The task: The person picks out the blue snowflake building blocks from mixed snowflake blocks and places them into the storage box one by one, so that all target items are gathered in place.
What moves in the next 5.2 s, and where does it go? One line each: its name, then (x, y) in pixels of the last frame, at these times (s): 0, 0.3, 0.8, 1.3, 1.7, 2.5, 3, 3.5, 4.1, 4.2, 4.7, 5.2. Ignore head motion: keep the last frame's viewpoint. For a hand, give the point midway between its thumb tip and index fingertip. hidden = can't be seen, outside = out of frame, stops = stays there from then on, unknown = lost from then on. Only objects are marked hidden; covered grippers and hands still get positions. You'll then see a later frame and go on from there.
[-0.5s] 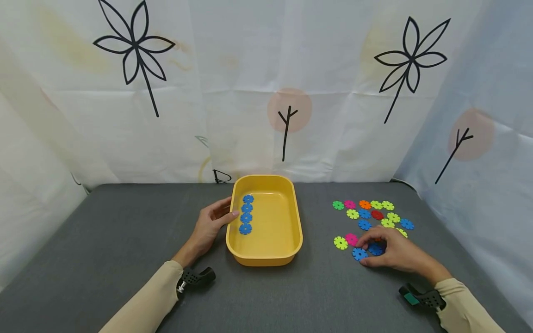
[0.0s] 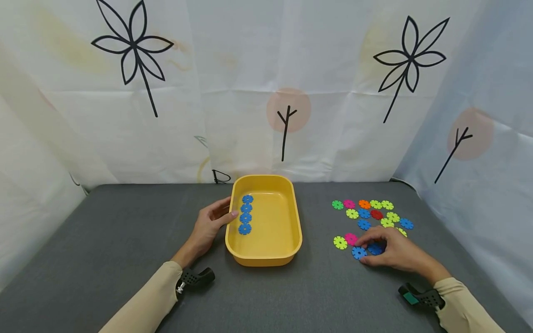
blue snowflake block: (359, 253) (358, 254) (359, 254) (360, 249) (362, 244) (347, 231) (320, 217) (288, 215) (260, 210) (257, 210) (245, 220) (243, 233)
right hand: (358, 255) (358, 256) (357, 257) (361, 251) (361, 246) (346, 234) (319, 219) (286, 216) (257, 212) (254, 211) (242, 222) (239, 235)

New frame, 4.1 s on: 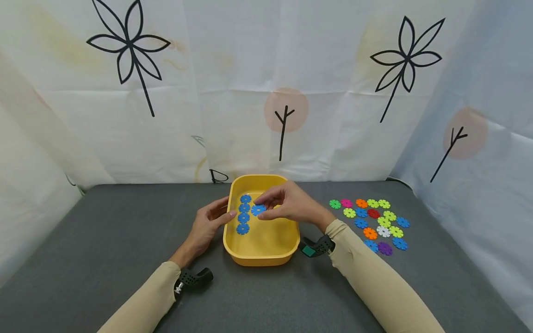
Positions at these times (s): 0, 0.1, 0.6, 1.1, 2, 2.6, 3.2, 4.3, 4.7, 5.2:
blue snowflake block: (258, 210) (256, 210) (244, 219) (241, 233) (243, 240) stops
right hand: (256, 212) (252, 211) (240, 221) (237, 235) (240, 239) (240, 237) (240, 230) (285, 214) (319, 220) (351, 230)

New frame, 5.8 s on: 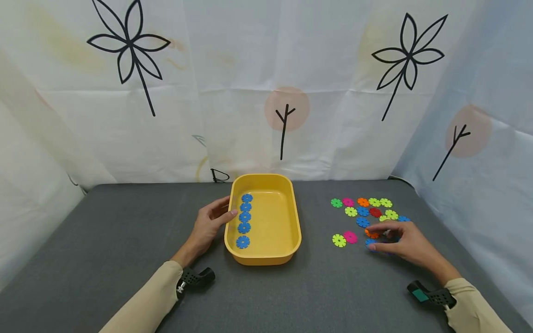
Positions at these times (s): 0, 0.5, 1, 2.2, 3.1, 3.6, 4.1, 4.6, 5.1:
blue snowflake block: (371, 243) (371, 243) (371, 243) (372, 245) (373, 234) (369, 231) (353, 226) (329, 215) (302, 198)
right hand: (370, 239) (371, 244) (372, 245) (371, 247) (371, 235) (367, 233) (352, 227) (328, 217) (300, 200)

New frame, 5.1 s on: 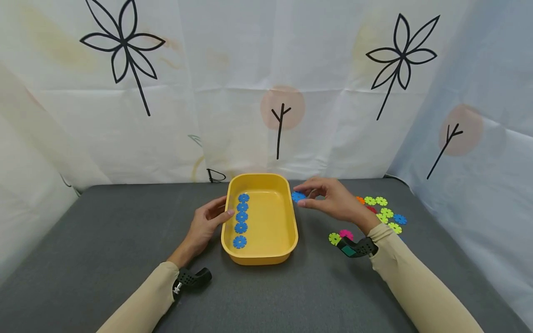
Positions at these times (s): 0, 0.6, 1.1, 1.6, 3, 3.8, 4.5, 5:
blue snowflake block: (298, 197) (272, 181) (260, 182) (255, 186) (255, 194) stops
right hand: (297, 199) (269, 182) (257, 182) (251, 186) (251, 194) stops

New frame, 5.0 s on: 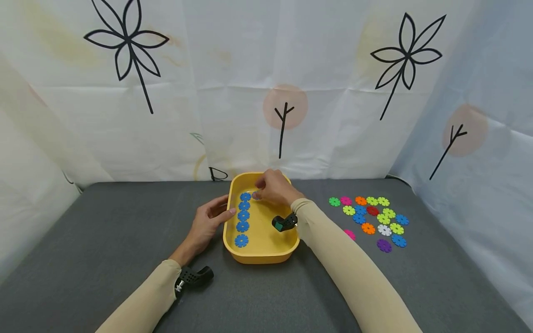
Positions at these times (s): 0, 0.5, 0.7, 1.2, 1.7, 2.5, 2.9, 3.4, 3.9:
right hand: (252, 194) (249, 182) (251, 180) (268, 182) (291, 192) (337, 207) (355, 213) (358, 218) (358, 219)

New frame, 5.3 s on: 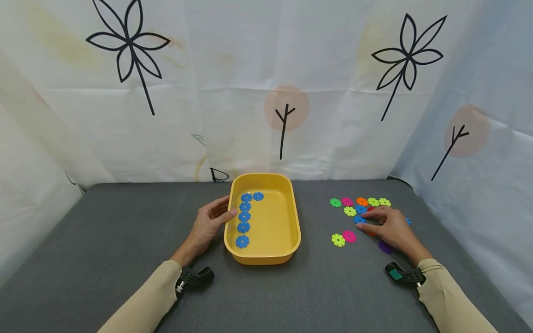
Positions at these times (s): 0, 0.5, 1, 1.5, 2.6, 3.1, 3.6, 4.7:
blue snowflake block: (360, 220) (363, 215) (361, 209) (342, 199) (272, 181) (258, 187) (257, 195) (254, 198)
right hand: (359, 222) (362, 218) (361, 212) (341, 201) (270, 183) (255, 189) (252, 196) (251, 197)

